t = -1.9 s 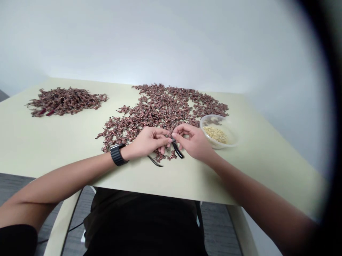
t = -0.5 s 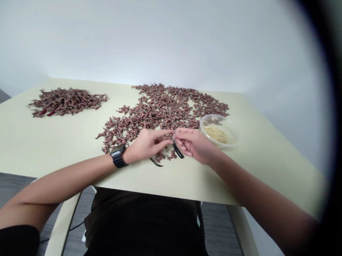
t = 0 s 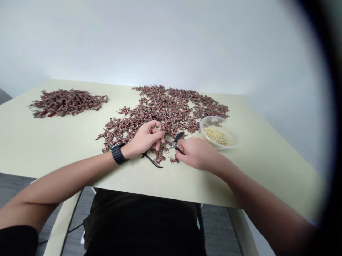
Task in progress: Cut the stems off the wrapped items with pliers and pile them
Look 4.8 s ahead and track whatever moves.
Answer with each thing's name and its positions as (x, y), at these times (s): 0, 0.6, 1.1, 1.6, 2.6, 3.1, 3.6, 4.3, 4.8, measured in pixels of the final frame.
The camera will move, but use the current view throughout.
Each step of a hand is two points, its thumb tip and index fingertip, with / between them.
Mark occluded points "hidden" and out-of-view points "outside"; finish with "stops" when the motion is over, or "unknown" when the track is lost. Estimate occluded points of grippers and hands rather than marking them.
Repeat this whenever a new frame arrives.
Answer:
black-handled pliers with silver jaws: (177, 144) (180, 126) (174, 129) (174, 133) (176, 130) (173, 132) (175, 135) (177, 136) (177, 138)
left hand: (167, 133)/(163, 129) (171, 134)/(167, 140) (173, 135)/(163, 144) (175, 137)/(164, 149) (174, 137)/(172, 146) (176, 140)/(164, 149) (177, 142)/(165, 151) (168, 135)/(157, 139) (164, 138)/(152, 139)
right hand: (177, 150)/(188, 154) (190, 120)/(188, 132) (167, 145)/(177, 121) (171, 141)/(172, 128) (181, 129)/(176, 124) (168, 147)/(173, 123) (171, 143)/(171, 132) (176, 142)/(177, 139) (178, 147)/(172, 136)

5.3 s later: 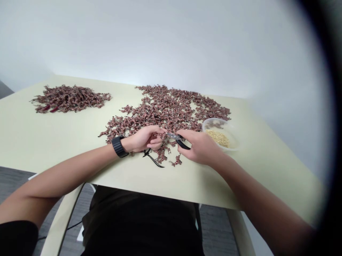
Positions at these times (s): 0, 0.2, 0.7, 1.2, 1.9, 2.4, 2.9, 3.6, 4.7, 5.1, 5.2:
small reddish-brown wrapped item: (166, 134) (167, 131) (168, 126) stops
left hand: (164, 133)/(158, 138) (163, 129)/(167, 130) (171, 131)/(167, 128) (168, 134)/(169, 127) (168, 126)/(171, 127) (169, 127)/(170, 127) (170, 131)/(169, 127) (168, 125)/(172, 127) (167, 134)/(170, 127) (168, 127)/(171, 128) (168, 127)/(171, 128)
right hand: (180, 147)/(177, 140) (182, 144)/(179, 138) (176, 144)/(178, 144) (175, 143)/(175, 146) (180, 140)/(181, 138) (179, 142)/(185, 142) (173, 144)/(176, 146) (177, 140)/(183, 140) (174, 142)/(179, 147) (178, 140)/(184, 140) (178, 140)/(186, 140)

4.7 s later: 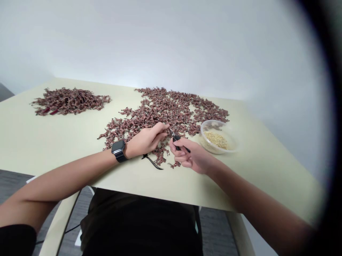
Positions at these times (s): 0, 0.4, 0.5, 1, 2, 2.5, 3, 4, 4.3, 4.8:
left hand: (166, 136)/(168, 129) (167, 129)/(170, 130) (167, 129)/(170, 130) (165, 127)/(170, 129) (167, 136)/(168, 130) (166, 127)/(170, 127) (166, 127)/(171, 128) (166, 127)/(170, 128) (166, 127)/(171, 128) (168, 132)/(169, 128)
right hand: (173, 144)/(178, 149) (177, 142)/(183, 142) (177, 142)/(184, 142) (178, 142)/(186, 142) (175, 146)/(180, 149) (177, 142)/(184, 142) (179, 143)/(186, 142) (180, 143)/(187, 143) (180, 144)/(187, 143) (178, 147)/(184, 148)

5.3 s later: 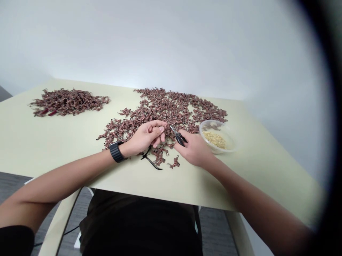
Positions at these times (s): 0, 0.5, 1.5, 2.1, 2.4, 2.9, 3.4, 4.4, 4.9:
left hand: (166, 128)/(169, 126) (165, 126)/(169, 127) (167, 132)/(169, 127) (165, 127)/(170, 128) (165, 126)/(170, 128) (167, 137)/(165, 133) (164, 127)/(168, 127) (168, 137)/(168, 129) (164, 126)/(169, 127)

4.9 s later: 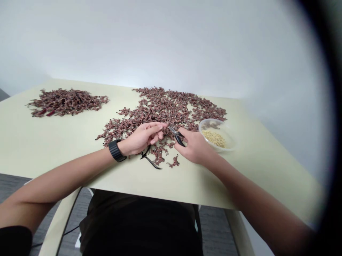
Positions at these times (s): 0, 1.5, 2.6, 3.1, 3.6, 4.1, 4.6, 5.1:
left hand: (163, 125)/(169, 126) (163, 126)/(166, 126) (164, 136)/(167, 129) (163, 126)/(166, 126) (165, 130)/(167, 128) (165, 130)/(166, 127) (164, 128)/(167, 129) (160, 128)/(164, 130)
right hand: (176, 143)/(184, 142) (176, 143)/(184, 143) (179, 143)/(183, 148) (176, 143)/(183, 142) (176, 145)/(183, 145) (174, 144)/(181, 146) (175, 142)/(180, 140) (176, 145)/(177, 140)

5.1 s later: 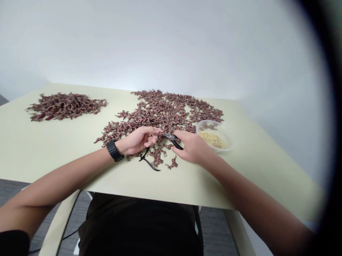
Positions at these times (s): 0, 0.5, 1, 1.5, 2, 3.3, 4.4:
left hand: (158, 130)/(163, 132) (158, 131)/(164, 132) (166, 137)/(164, 130) (154, 139)/(168, 132) (165, 133)/(169, 130) (158, 128)/(167, 121) (164, 136)/(168, 127)
right hand: (174, 146)/(176, 141) (174, 146)/(179, 144) (169, 149)/(169, 149) (171, 148)/(176, 151) (170, 148)/(173, 147) (172, 147)/(178, 147) (171, 148)/(176, 148)

